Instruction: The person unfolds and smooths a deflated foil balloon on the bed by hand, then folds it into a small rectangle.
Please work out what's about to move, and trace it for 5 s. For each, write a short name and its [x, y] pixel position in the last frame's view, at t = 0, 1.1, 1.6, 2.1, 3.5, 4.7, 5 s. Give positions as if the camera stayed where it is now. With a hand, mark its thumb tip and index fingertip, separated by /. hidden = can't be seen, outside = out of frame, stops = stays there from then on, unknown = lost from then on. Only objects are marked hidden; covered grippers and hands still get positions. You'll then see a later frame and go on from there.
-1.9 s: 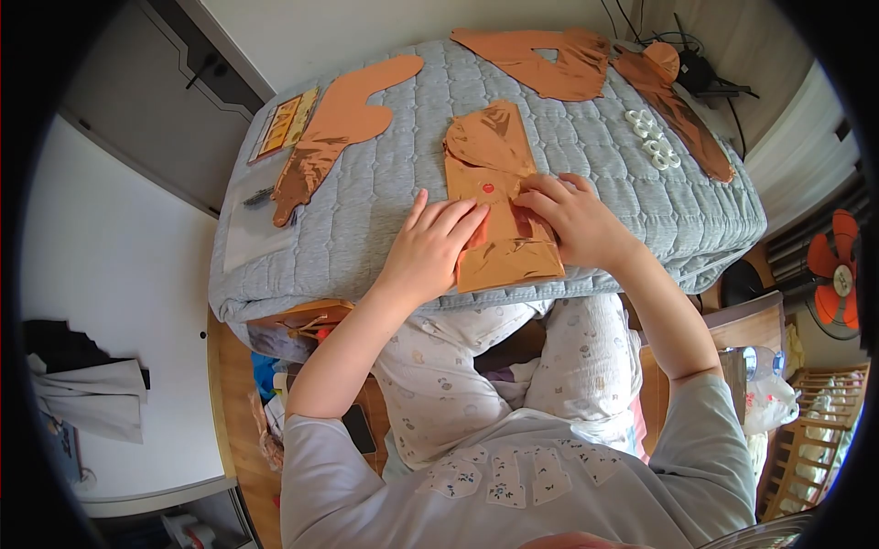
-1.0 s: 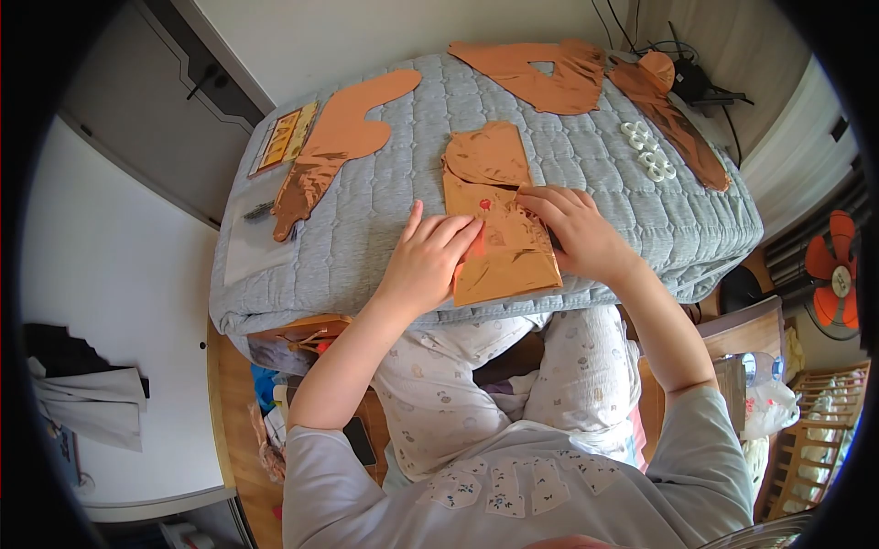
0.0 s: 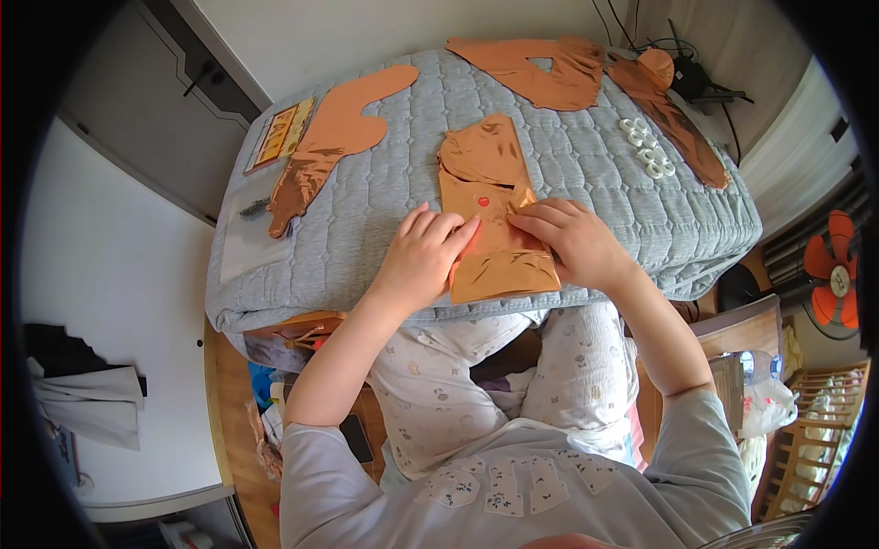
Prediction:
folded copper foil balloon: [494, 210] [484, 173] [484, 167] [491, 208] [486, 171] [494, 171] [499, 171]
left hand: [461, 258]/[474, 221] [466, 198]/[459, 188] [466, 203]/[457, 172] [453, 243]/[468, 223] [455, 213]/[432, 161] [502, 193]/[493, 143] [501, 196]/[493, 146]
right hand: [534, 258]/[516, 220] [515, 189]/[519, 183] [506, 175]/[523, 167] [539, 245]/[532, 231] [511, 177]/[525, 181] [507, 179]/[523, 185] [532, 180]/[538, 159]

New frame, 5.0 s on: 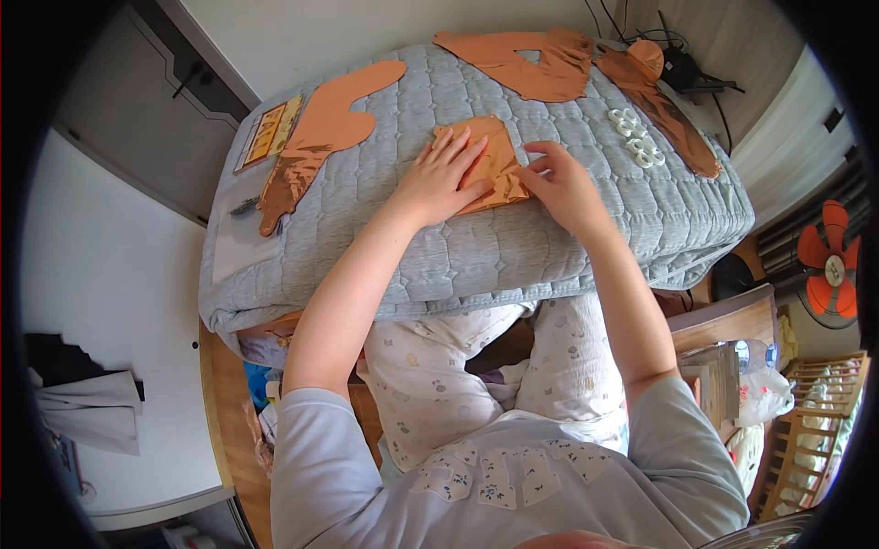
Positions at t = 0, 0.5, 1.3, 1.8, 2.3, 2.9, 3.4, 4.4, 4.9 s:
right hand: [519, 171]/[526, 150] [526, 192]/[534, 167] [535, 191]/[531, 173] [526, 247]/[522, 202] [512, 174]/[504, 141] [499, 209]/[488, 145] [508, 216]/[488, 144] [517, 206]/[501, 128] outside/[651, 540]

